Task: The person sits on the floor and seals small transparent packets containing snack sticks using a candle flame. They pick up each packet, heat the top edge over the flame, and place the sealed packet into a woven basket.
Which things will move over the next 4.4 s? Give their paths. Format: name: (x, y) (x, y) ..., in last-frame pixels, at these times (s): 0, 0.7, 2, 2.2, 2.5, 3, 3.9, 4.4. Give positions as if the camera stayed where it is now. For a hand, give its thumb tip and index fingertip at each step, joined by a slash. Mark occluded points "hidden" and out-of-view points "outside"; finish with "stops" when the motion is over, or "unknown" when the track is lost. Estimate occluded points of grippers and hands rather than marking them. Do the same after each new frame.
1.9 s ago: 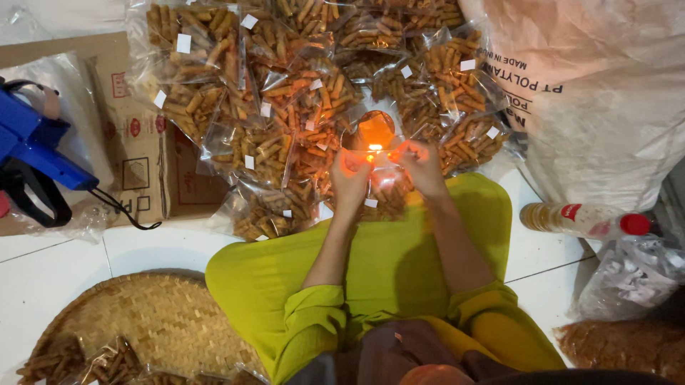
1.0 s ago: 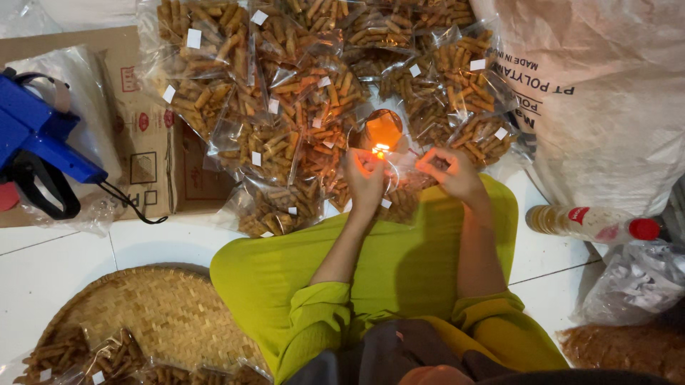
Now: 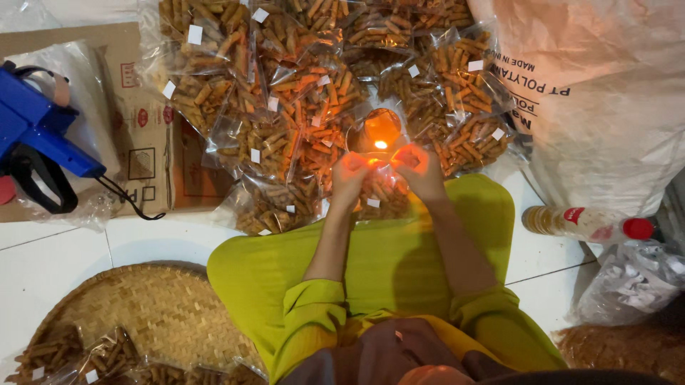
clear packet of snack sticks: (382, 192) (379, 187) (375, 187) (374, 188) (381, 188) (380, 198) (230, 218) (230, 218)
left hand: (372, 163)/(368, 165) (359, 159)/(361, 160) (349, 172)/(346, 177) (348, 175)/(346, 179) (354, 173)/(354, 169) (357, 175)/(364, 177) (212, 195)/(155, 208) (161, 314)/(174, 308)
right hand: (396, 165)/(399, 159) (394, 159)/(399, 156) (388, 162)/(395, 159) (388, 163)/(394, 159) (401, 168)/(409, 142) (420, 184)/(458, 149) (390, 195)/(388, 175) (354, 239)/(348, 234)

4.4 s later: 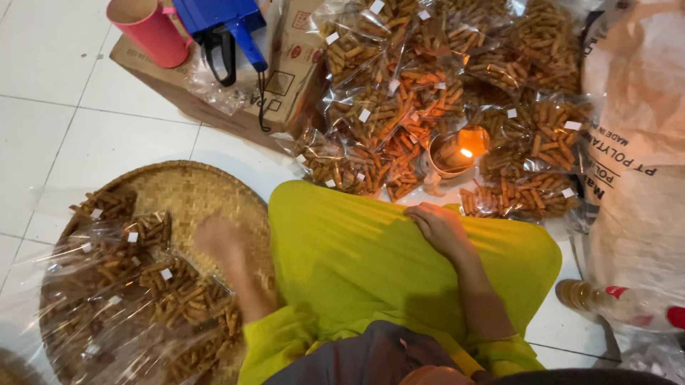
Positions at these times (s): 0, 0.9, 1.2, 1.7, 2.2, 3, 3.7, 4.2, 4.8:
clear packet of snack sticks: (184, 294) (184, 294) (163, 258) (400, 229) (434, 195) (429, 208) (420, 214) (412, 210) (424, 212)
left hand: (219, 221)/(229, 223) (135, 266)/(93, 291) (167, 246)/(154, 251) (397, 241)/(394, 232) (441, 220)/(443, 164) (428, 194)/(428, 191) (408, 179)/(415, 199) (403, 194)/(403, 194) (425, 199)/(421, 197)
right hand: (414, 218)/(409, 213) (405, 219)/(403, 212) (398, 218)/(395, 207) (387, 250)/(383, 221) (427, 223)/(441, 187) (441, 209)/(450, 196) (466, 187)/(468, 209) (425, 198)/(435, 196) (440, 197)/(437, 195)

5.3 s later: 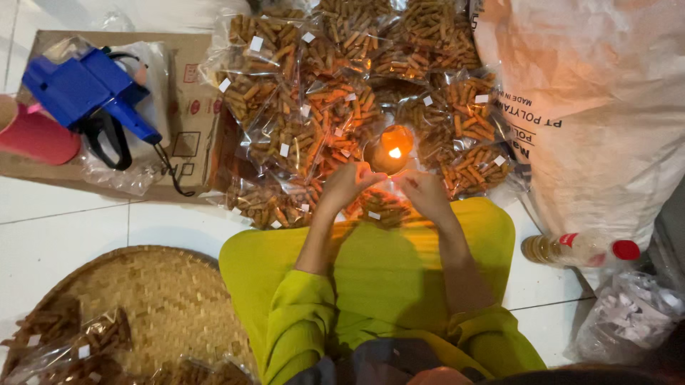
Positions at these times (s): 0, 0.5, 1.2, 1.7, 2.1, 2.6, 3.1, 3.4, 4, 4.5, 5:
clear packet of snack sticks: (383, 203) (390, 201) (390, 196) (395, 195) (400, 196) (403, 199) (403, 201) (400, 199) (393, 201) (397, 194) (393, 192)
left hand: (382, 178)/(361, 184) (391, 176)/(388, 175) (380, 169)/(377, 169) (386, 168)/(381, 166) (388, 169)/(381, 167) (392, 172)/(384, 170) (394, 174)/(386, 174) (385, 173)/(379, 172) stops
right hand: (400, 181)/(396, 182) (405, 171)/(404, 176) (406, 169)/(404, 175) (411, 170)/(410, 172) (419, 174)/(419, 177) (426, 181)/(426, 184) (429, 187)/(430, 189) (408, 196)/(401, 170) (404, 186)/(404, 185) (403, 173)/(409, 173) (402, 169)/(412, 169)

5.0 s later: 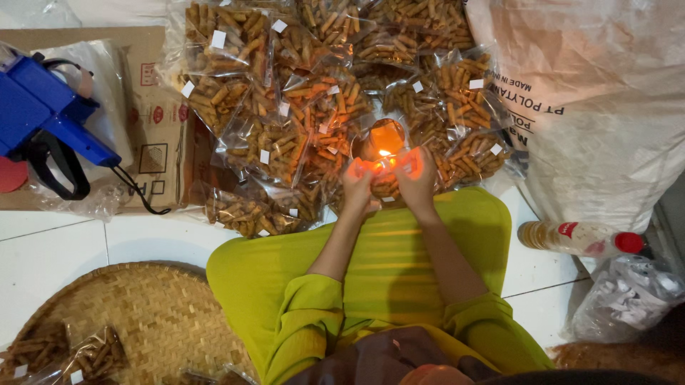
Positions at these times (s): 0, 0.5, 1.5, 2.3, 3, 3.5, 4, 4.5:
clear packet of snack sticks: (386, 187) (384, 185) (382, 186) (382, 186) (381, 194) (374, 203) (273, 206) (234, 217)
left hand: (374, 168)/(371, 167) (368, 164)/(364, 172) (364, 170)/(362, 175) (361, 175)/(360, 178) (362, 178)/(363, 182) (362, 194)/(364, 198) (237, 211)/(218, 212) (212, 218)/(170, 220)
right hand: (395, 163)/(407, 163) (395, 163)/(402, 160) (395, 164)/(402, 160) (396, 162)/(401, 160) (405, 198)/(394, 183) (383, 230)/(371, 208) (381, 227)/(372, 215) (363, 239)/(355, 233)

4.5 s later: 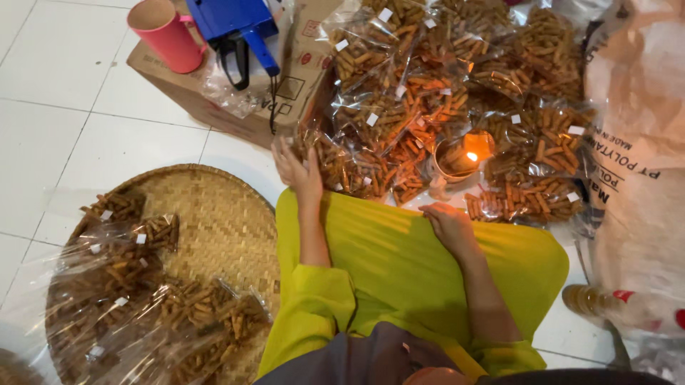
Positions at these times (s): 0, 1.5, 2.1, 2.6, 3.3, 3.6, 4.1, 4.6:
clear packet of snack sticks: (236, 318) (394, 211) (421, 202) (420, 216) (417, 224) (413, 224) (412, 218) (438, 198)
left hand: (311, 149)/(280, 138) (403, 193)/(389, 171) (421, 222)/(418, 190) (418, 216)/(416, 192) (398, 191)/(410, 208) (396, 192)/(403, 204) (404, 197)/(399, 195) (450, 155)/(451, 165)
right hand: (426, 214)/(420, 208) (385, 234)/(405, 195) (416, 229)/(429, 195) (432, 216)/(441, 206) (461, 203)/(459, 222) (451, 197)/(459, 203) (430, 202)/(429, 199) (470, 172)/(464, 177)

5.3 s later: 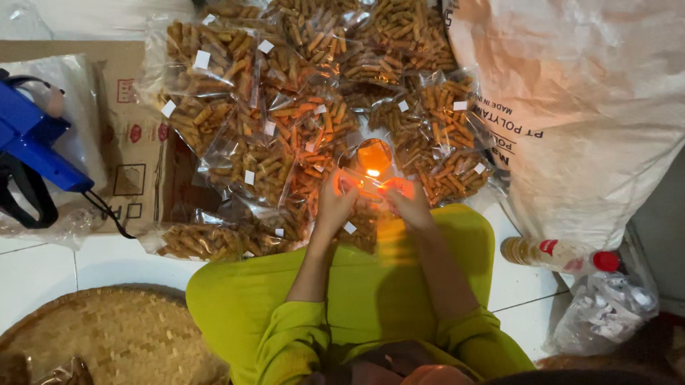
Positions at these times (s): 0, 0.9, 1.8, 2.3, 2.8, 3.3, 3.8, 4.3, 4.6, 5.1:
left hand: (353, 188)/(350, 186) (356, 185)/(351, 181) (369, 189)/(361, 187) (360, 186)/(353, 186) (361, 189)/(353, 193) (361, 191)/(355, 194) (356, 189)/(351, 192) (342, 185)/(339, 191) (337, 183)/(336, 191) (331, 191)/(332, 199)
right hand: (383, 190)/(383, 192) (393, 191)/(384, 193) (407, 205)/(404, 207) (397, 203)/(391, 198) (379, 191)/(381, 184) (385, 190)/(385, 186) (384, 191)/(387, 190) stops

